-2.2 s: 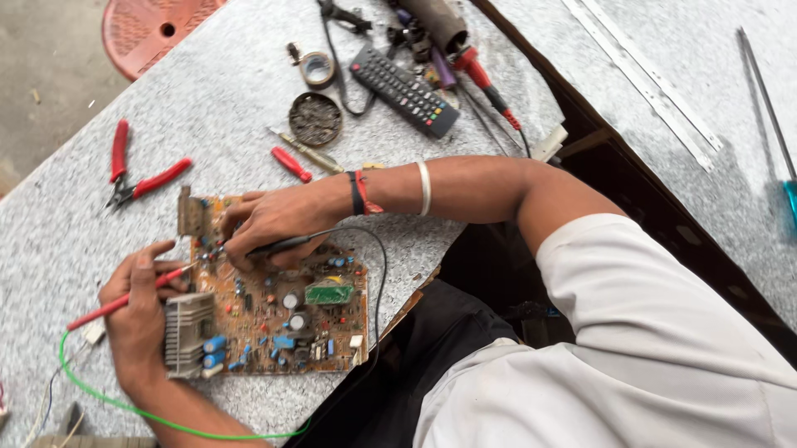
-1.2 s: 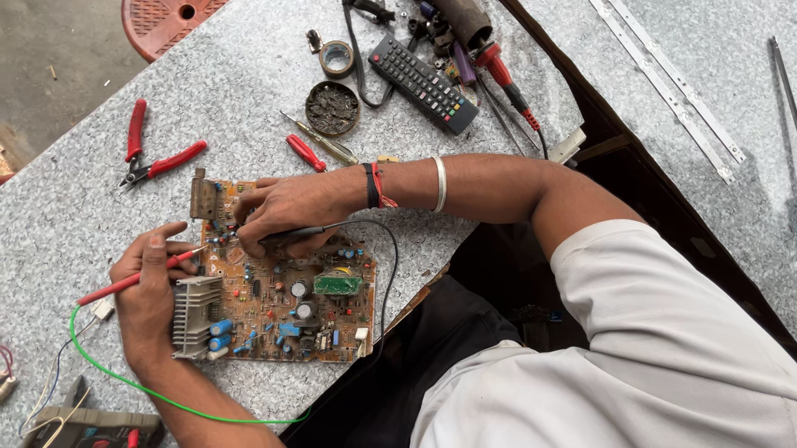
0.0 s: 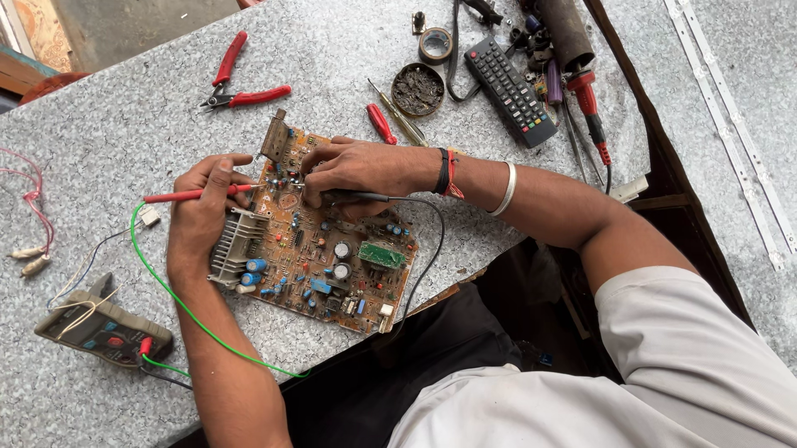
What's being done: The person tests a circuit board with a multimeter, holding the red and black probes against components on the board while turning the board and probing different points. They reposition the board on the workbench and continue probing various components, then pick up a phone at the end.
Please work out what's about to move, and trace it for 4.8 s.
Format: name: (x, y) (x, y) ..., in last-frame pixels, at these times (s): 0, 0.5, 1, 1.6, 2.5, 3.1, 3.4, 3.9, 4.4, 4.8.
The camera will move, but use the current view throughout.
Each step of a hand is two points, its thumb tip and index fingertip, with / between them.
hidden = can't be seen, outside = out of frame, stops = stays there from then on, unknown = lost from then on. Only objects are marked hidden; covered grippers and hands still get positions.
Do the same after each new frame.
right hand: (344, 214)/(324, 204) (343, 216)/(322, 203) (343, 216)/(321, 203) (343, 216)/(323, 202) (343, 217)/(321, 199) (343, 218)/(319, 201) (349, 216)/(324, 201) (344, 215)/(332, 204) (342, 220)/(326, 208) (332, 228)/(322, 214)

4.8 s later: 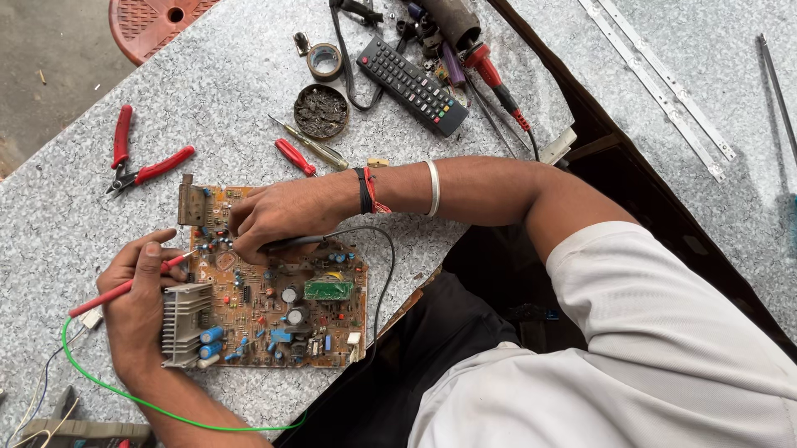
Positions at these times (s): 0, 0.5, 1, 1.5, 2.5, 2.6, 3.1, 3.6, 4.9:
brown circuit board: (267, 285) (267, 285) (267, 285) (267, 285) (278, 271) (279, 273) (280, 274) (289, 271) (289, 271)
red multimeter probe with green lead: (128, 286) (129, 288) (137, 281) (142, 277) (148, 314) (160, 313) (210, 296) (226, 267) (227, 267)
black multimeter probe: (286, 243) (286, 247) (294, 244) (297, 239) (283, 234) (285, 232) (285, 233) (300, 210) (300, 209)
left hand: (156, 242)/(170, 234) (157, 245)/(169, 235) (162, 242)/(174, 233) (167, 238)/(180, 227) (138, 296)/(168, 234) (144, 314)/(153, 224) (235, 271)/(144, 207) (205, 322)/(140, 308) (389, 447)/outside
right hand: (280, 269)/(264, 259) (281, 270)/(269, 255) (288, 267)/(259, 257) (296, 264)/(273, 253) (267, 265)/(251, 248) (253, 267)/(233, 248) (250, 267)/(232, 258) (269, 240)/(252, 231) (266, 241)/(256, 235)

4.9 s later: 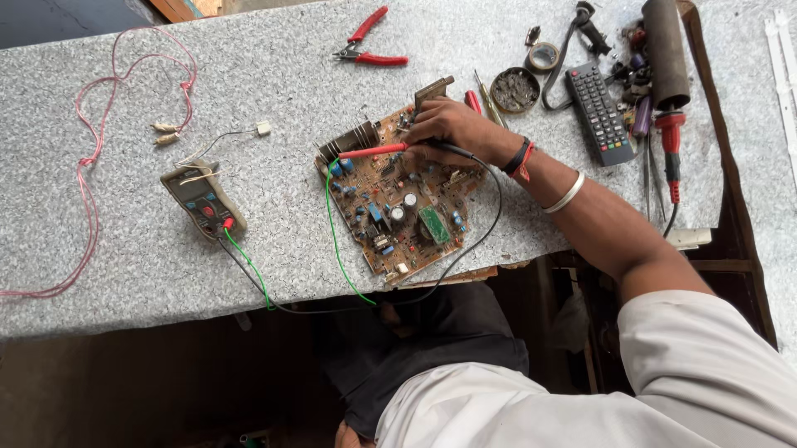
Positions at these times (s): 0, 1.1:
red multimeter probe with green lead: (375, 151) (382, 177)
black multimeter probe: (448, 147) (441, 126)
left hand: (354, 397)/(334, 404) (259, 406)/(267, 356)
right hand: (411, 152)/(404, 145) (419, 131)/(394, 105)

